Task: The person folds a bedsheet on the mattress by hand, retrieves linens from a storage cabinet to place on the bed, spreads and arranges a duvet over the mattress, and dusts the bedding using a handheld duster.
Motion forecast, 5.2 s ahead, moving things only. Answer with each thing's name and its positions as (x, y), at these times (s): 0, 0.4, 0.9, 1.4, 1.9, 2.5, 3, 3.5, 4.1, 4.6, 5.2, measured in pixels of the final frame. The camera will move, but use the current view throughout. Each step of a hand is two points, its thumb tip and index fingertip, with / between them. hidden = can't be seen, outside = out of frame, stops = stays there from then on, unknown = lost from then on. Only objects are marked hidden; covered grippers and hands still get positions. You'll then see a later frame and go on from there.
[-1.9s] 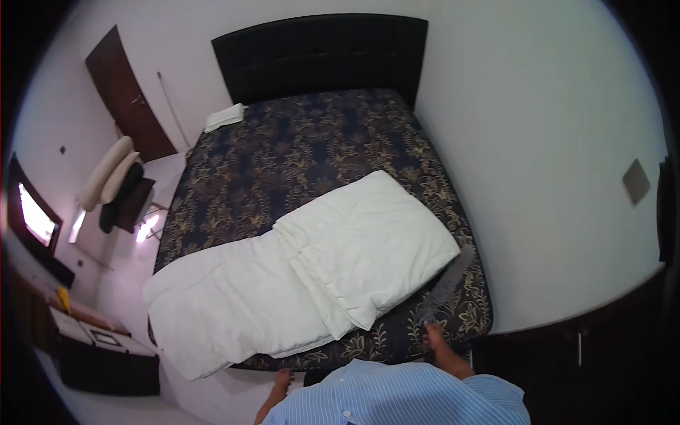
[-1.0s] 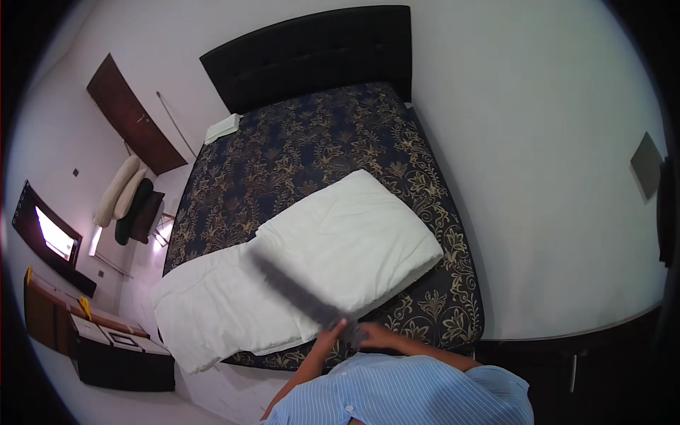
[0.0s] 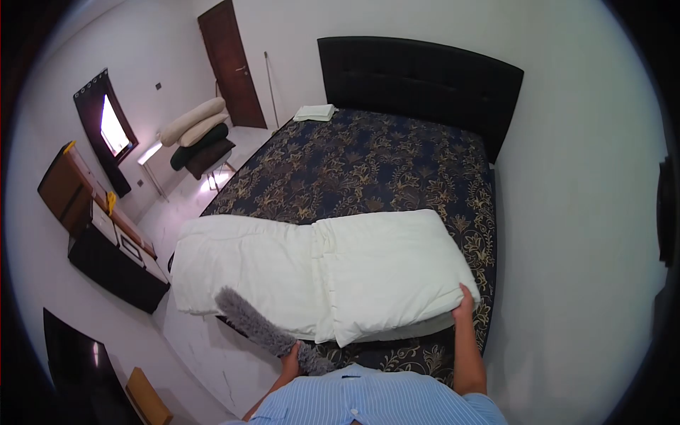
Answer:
gray fluffy duster: (268, 335) (283, 332) (289, 336) (294, 359) (307, 365) stops
folded white duvet: (393, 274) (404, 303) (402, 307) (400, 303) (395, 300) (402, 310) (410, 302) (391, 298) (390, 293) (395, 281) (388, 287)
left hand: (300, 342)/(296, 339) (309, 346)/(305, 341) (314, 350)/(313, 346) (313, 363)/(319, 365) (328, 335)/(338, 339) (342, 346)/(341, 345) (380, 295)/(384, 286) (313, 326)/(303, 316) (323, 331)/(312, 326) (321, 313)/(321, 311) (333, 297)/(334, 296)
right hand: (462, 285)/(456, 282) (477, 359)/(475, 353) (448, 364)/(443, 363) (402, 341)/(390, 340) (415, 333)/(404, 328) (410, 378)/(411, 377) (402, 380)/(401, 380) (400, 381)/(398, 382) (456, 354)/(464, 351) (533, 341)/(534, 339) (429, 354)/(423, 358)

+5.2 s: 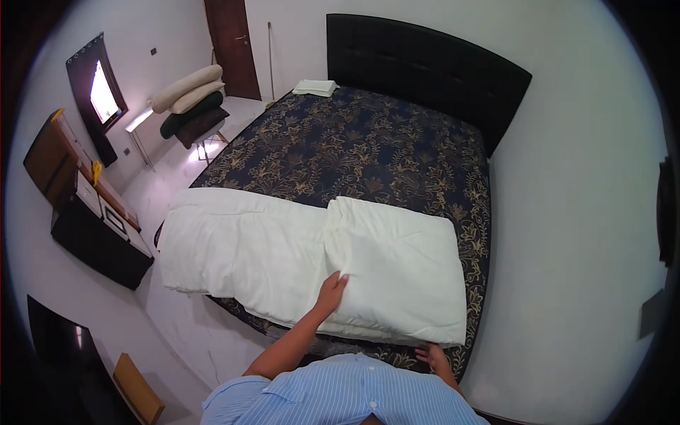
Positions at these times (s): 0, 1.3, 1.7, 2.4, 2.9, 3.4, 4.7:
gray fluffy duster: (324, 346) (324, 346) (324, 346) (294, 374) (220, 386) (237, 372) (438, 253)
left hand: (346, 279)/(346, 278) (326, 311)/(320, 313) (314, 336)/(306, 332) (250, 390)/(253, 391) (220, 368)/(233, 367) (231, 354)/(246, 353) (256, 350)/(257, 353)
right hand: (429, 340)/(422, 343) (431, 341)/(425, 341) (393, 360)/(394, 358) (333, 374)/(332, 369) (271, 404)/(270, 392) (305, 389)/(306, 377) (409, 278)/(408, 281)

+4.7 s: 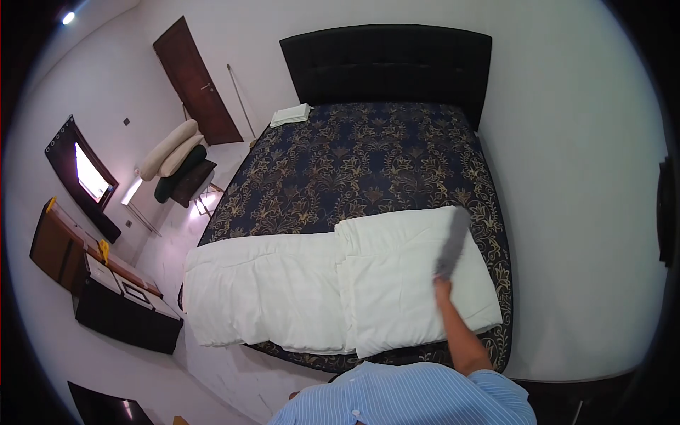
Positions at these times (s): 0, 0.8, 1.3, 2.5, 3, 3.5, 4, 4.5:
gray fluffy duster: (452, 246) (351, 287) (335, 236) (258, 304) (271, 304) (259, 302) (286, 266) (195, 328)
long white duvet: (269, 289) (269, 289) (269, 289) (249, 294) (229, 296) (223, 297) (243, 297) (252, 292)
left hand: (304, 383)/(305, 386) (308, 377)/(310, 380) (287, 395)/(285, 397) (207, 333)/(217, 332) (183, 331)/(191, 329) (175, 330)/(175, 330) (183, 334)/(183, 339) (187, 338)/(189, 340)
right hand: (432, 277)/(432, 280) (382, 330)/(382, 330) (347, 284)/(350, 286) (275, 348)/(283, 338) (280, 346)/(290, 343) (269, 344)/(278, 342) (294, 303)/(296, 305) (228, 329)/(230, 329)

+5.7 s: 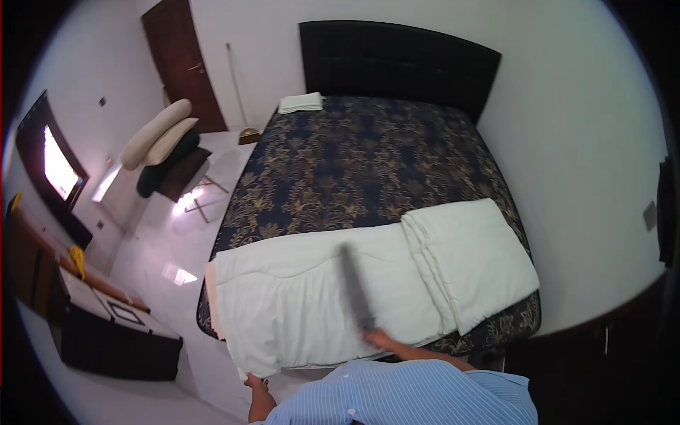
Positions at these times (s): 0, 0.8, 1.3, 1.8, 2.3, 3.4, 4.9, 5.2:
gray fluffy duster: (357, 289) (582, 245) (458, 284) (494, 237) (448, 249) (431, 311) (561, 282) (545, 260)
left hand: (247, 371)/(249, 377) (315, 364)/(319, 367) (369, 350)/(376, 353) (404, 357)/(408, 359) (405, 371)/(406, 371) (384, 399)/(386, 400) (390, 379)/(388, 374) (435, 342)/(432, 343)
right hand: (363, 335)/(369, 342) (539, 269)/(537, 271) (480, 320)/(477, 320) (495, 265)/(495, 272) (480, 280)/(480, 281) (463, 339)/(462, 336) (553, 309)/(551, 313) (549, 285)/(549, 287)

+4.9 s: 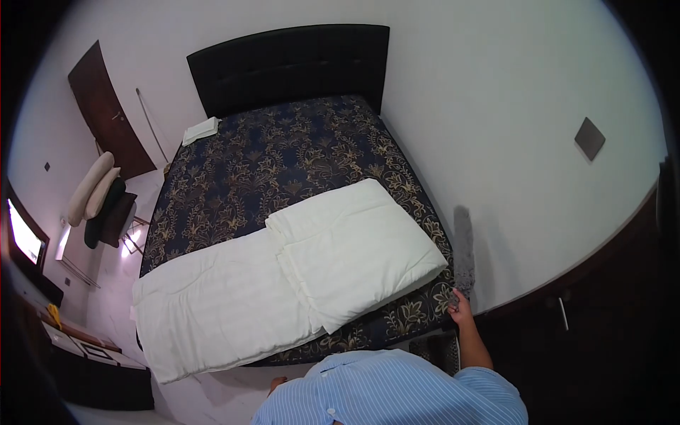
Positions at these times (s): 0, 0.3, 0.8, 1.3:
gray fluffy duster: (463, 255) (444, 232) (412, 206) (410, 207)
left hand: (290, 379)/(288, 375) (307, 341)/(308, 342) (323, 323)/(317, 325) (323, 301)/(325, 302)
right hand: (455, 291)/(454, 296) (451, 261)/(455, 263) (435, 232)/(443, 226) (429, 244)/(428, 248)

